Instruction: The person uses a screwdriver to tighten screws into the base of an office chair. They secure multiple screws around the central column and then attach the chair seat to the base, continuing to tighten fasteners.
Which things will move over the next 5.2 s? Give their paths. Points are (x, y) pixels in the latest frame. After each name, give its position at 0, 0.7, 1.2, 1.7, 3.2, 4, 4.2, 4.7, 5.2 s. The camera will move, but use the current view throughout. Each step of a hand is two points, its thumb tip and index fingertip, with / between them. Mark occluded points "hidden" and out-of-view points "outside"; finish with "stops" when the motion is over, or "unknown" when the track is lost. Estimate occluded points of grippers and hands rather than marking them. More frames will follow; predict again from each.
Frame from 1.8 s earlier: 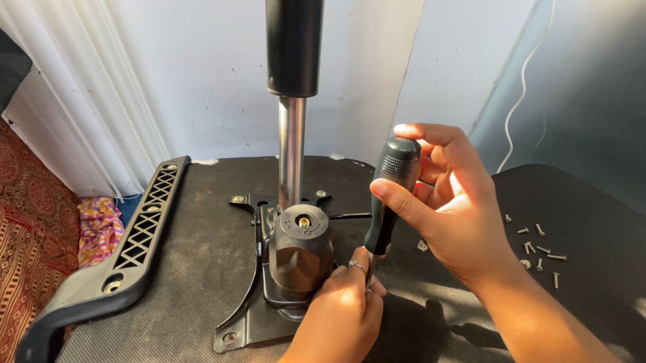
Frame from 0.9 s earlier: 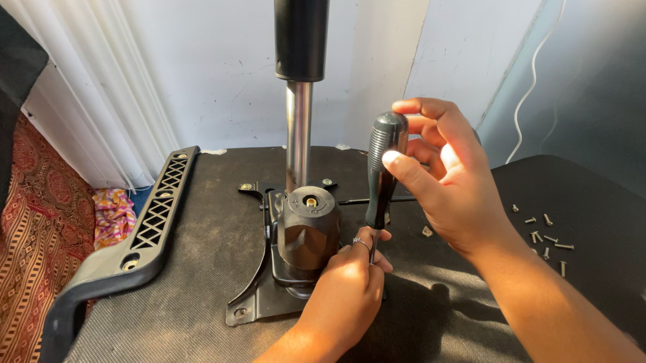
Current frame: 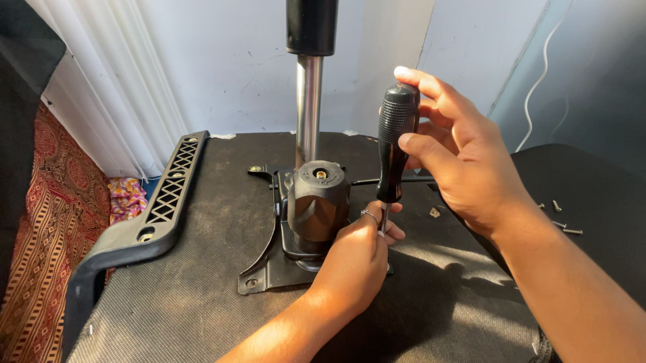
black-handled screwdriver: (392, 165) (393, 174) (401, 169) (404, 170) (400, 168) (402, 169) (399, 168) (395, 169) (395, 171)
left hand: (380, 233)/(397, 212) (381, 226)/(398, 216) (385, 219)/(397, 222) (380, 233)/(396, 222) (392, 229)/(402, 230) (390, 227)/(405, 226) stops
right hand: (404, 142)/(402, 80) (380, 146)/(393, 84) (400, 140)/(415, 80) (409, 144)/(425, 83) (403, 128)/(403, 76) (390, 136)/(410, 82) (403, 122)/(413, 80) (384, 131)/(396, 82) (386, 133)/(399, 86)

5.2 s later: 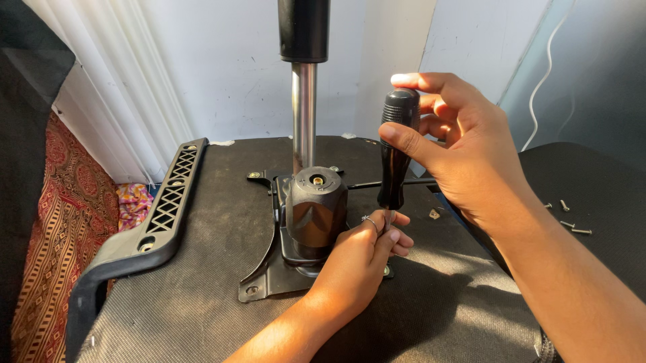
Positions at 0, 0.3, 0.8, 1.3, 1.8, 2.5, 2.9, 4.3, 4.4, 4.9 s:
right hand: (384, 136)/(397, 88) (399, 126)/(399, 84) (395, 129)/(405, 88) (382, 133)/(401, 83) (386, 139)/(399, 81) (397, 132)/(406, 83) (399, 130)/(402, 79) (400, 142)/(406, 90) (395, 137)/(407, 86) (396, 136)/(398, 83)

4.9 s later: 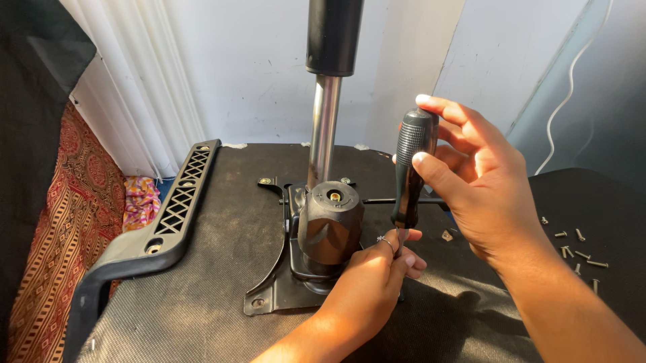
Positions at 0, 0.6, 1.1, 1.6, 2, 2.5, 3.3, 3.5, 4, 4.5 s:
right hand: (415, 161)/(421, 106) (385, 164)/(409, 108) (393, 161)/(414, 98) (407, 159)/(416, 102) (399, 150)/(421, 102) (400, 155)/(423, 105) (399, 152)/(433, 106) (411, 152)/(431, 110) (405, 152)/(423, 97) (420, 148)/(436, 99)

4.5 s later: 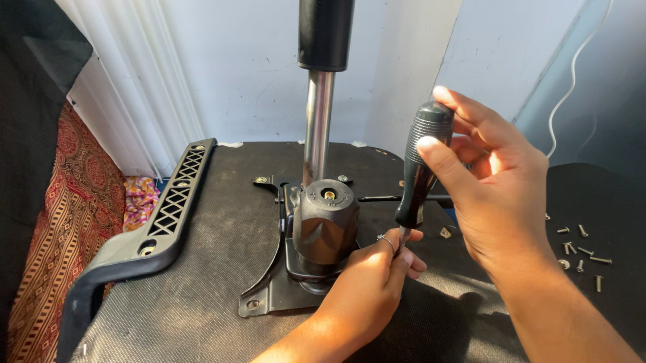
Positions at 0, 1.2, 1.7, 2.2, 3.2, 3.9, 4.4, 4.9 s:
black-handled screwdriver: (416, 190) (419, 192) (412, 194) (406, 191) (414, 192) (402, 189) (408, 190) (413, 190)
left hand: (409, 252)/(418, 240) (407, 254)/(416, 247) (405, 256)/(416, 249) (402, 251)/(414, 246) (404, 260)/(414, 247) (402, 255)/(412, 252) stops
right hand: (419, 145)/(436, 95) (402, 153)/(448, 102) (410, 150)/(434, 102) (409, 154)/(421, 103) (401, 150)/(420, 101) (407, 143)/(399, 96) (398, 151)/(415, 98) (403, 147)/(430, 94)

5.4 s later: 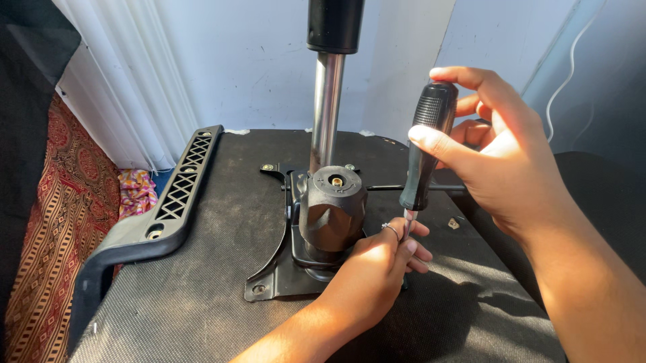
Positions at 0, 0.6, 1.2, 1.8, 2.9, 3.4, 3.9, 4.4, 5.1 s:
right hand: (419, 137)/(431, 79) (421, 134)/(437, 84) (420, 135)/(439, 81) (404, 143)/(426, 77) (422, 138)/(430, 69) (402, 142)/(417, 73) (397, 148)/(416, 78) (395, 151)/(421, 78) (393, 144)/(424, 79)

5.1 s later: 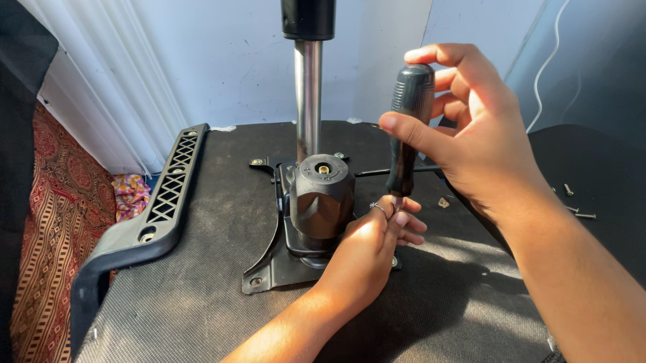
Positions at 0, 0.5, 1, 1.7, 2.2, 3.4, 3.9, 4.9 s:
right hand: (377, 126)/(404, 58) (385, 127)/(420, 64) (385, 132)/(410, 66) (386, 128)/(405, 63) (392, 133)/(408, 59) (399, 129)/(415, 60) (392, 128)/(408, 52) (392, 126)/(415, 65)

